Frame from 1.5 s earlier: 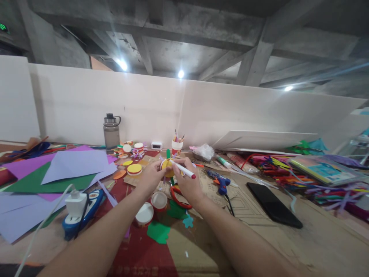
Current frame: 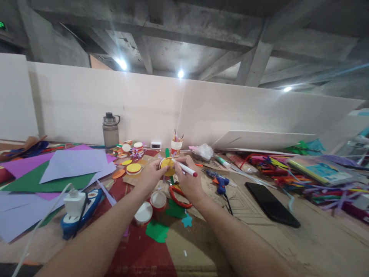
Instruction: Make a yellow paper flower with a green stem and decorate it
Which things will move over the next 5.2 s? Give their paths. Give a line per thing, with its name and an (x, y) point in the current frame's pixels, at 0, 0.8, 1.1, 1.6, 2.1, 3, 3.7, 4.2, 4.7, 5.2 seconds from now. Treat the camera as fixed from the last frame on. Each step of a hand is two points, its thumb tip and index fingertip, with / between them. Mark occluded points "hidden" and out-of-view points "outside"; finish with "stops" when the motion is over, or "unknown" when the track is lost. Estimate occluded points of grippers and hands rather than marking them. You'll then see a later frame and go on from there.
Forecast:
yellow round paper flower with green stem: (167, 165) (166, 165) (166, 164) (165, 163) (164, 162) (162, 161) stops
left hand: (171, 166)/(171, 166) (170, 164)/(172, 162) (169, 163)/(171, 160) (168, 163)/(170, 158) (167, 162)/(168, 157) (166, 161)/(167, 156) (166, 160)/(166, 155) (164, 159)/(164, 155) (162, 156)/(164, 154) (162, 156)/(165, 155)
right hand: (176, 162)/(176, 163) (176, 162)/(177, 164) (176, 161)/(177, 163) (176, 162)/(177, 164) (176, 162)/(177, 164) (175, 163)/(175, 165) (174, 164)/(174, 167) (173, 165)/(174, 167) (172, 165)/(173, 169) (171, 167)/(172, 170)

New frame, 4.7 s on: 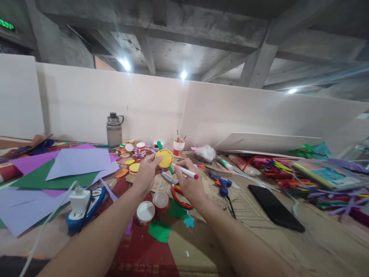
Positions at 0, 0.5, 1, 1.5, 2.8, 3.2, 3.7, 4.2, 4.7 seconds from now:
yellow round paper flower with green stem: (164, 158) (165, 159) (165, 160) (166, 160) (168, 162) (168, 162) stops
white marker with red end: (186, 170) (184, 172) (182, 173) stops
left hand: (166, 156)/(167, 154) (166, 156)/(168, 155) (166, 156)/(168, 156) (167, 157)/(169, 156) (166, 156)/(170, 158) (166, 156)/(171, 158) (168, 158)/(171, 160) stops
right hand: (175, 166)/(176, 169) (174, 167)/(175, 170) (173, 170)/(172, 172) stops

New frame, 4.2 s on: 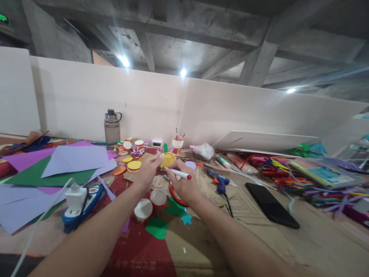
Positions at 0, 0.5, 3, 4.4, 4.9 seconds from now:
white marker with red end: (178, 173) (180, 172) hidden (187, 170) (188, 171)
left hand: (167, 158)/(169, 159) (168, 158)/(170, 160) (161, 154)/(169, 149) stops

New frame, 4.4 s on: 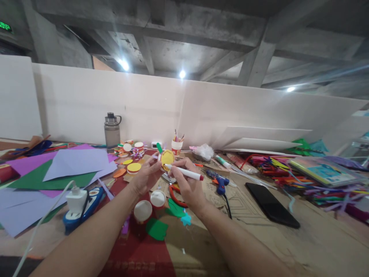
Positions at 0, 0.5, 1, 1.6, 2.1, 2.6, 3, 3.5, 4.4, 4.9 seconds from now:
white marker with red end: (184, 172) (186, 172) (185, 172) (187, 172) (188, 171) (189, 171) (189, 171) (189, 170) (191, 167) (187, 167)
left hand: (162, 161)/(165, 155) (163, 163)/(166, 152) (163, 164)/(166, 153) (165, 165)/(167, 150) (166, 166)/(168, 151) (167, 167)/(169, 151) (167, 168)/(169, 151) (166, 166)/(169, 153) (163, 159)/(169, 157) (162, 157)/(170, 153)
right hand: (173, 167)/(172, 170) (173, 167)/(173, 170) (173, 168)/(173, 170) (174, 166)/(173, 169) (176, 165)/(175, 168) (177, 165)/(175, 168) (177, 165)/(176, 168) (178, 164)/(176, 167) (180, 162)/(178, 162) (176, 162)/(176, 163)

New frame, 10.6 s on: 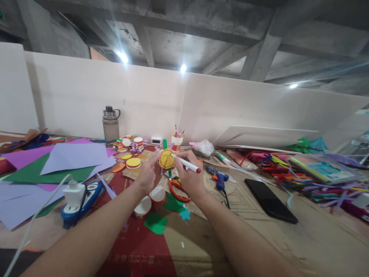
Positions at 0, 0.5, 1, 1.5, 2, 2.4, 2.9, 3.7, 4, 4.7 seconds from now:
left hand: (162, 152)/(171, 147) (164, 154)/(171, 150) (165, 154)/(172, 152) (162, 153)/(169, 148) (161, 153)/(167, 146) (160, 152)/(166, 145) (161, 151)/(167, 146) (161, 152)/(167, 146) (161, 151)/(166, 144) (159, 150)/(164, 143)
right hand: (175, 157)/(176, 158) (176, 156)/(176, 158) (175, 158)/(176, 160) (176, 157)/(177, 158) (176, 156)/(177, 158) (175, 158)/(175, 160) (169, 162)/(171, 164) (172, 160)/(173, 164) (173, 160)/(173, 163) (175, 158)/(176, 162)

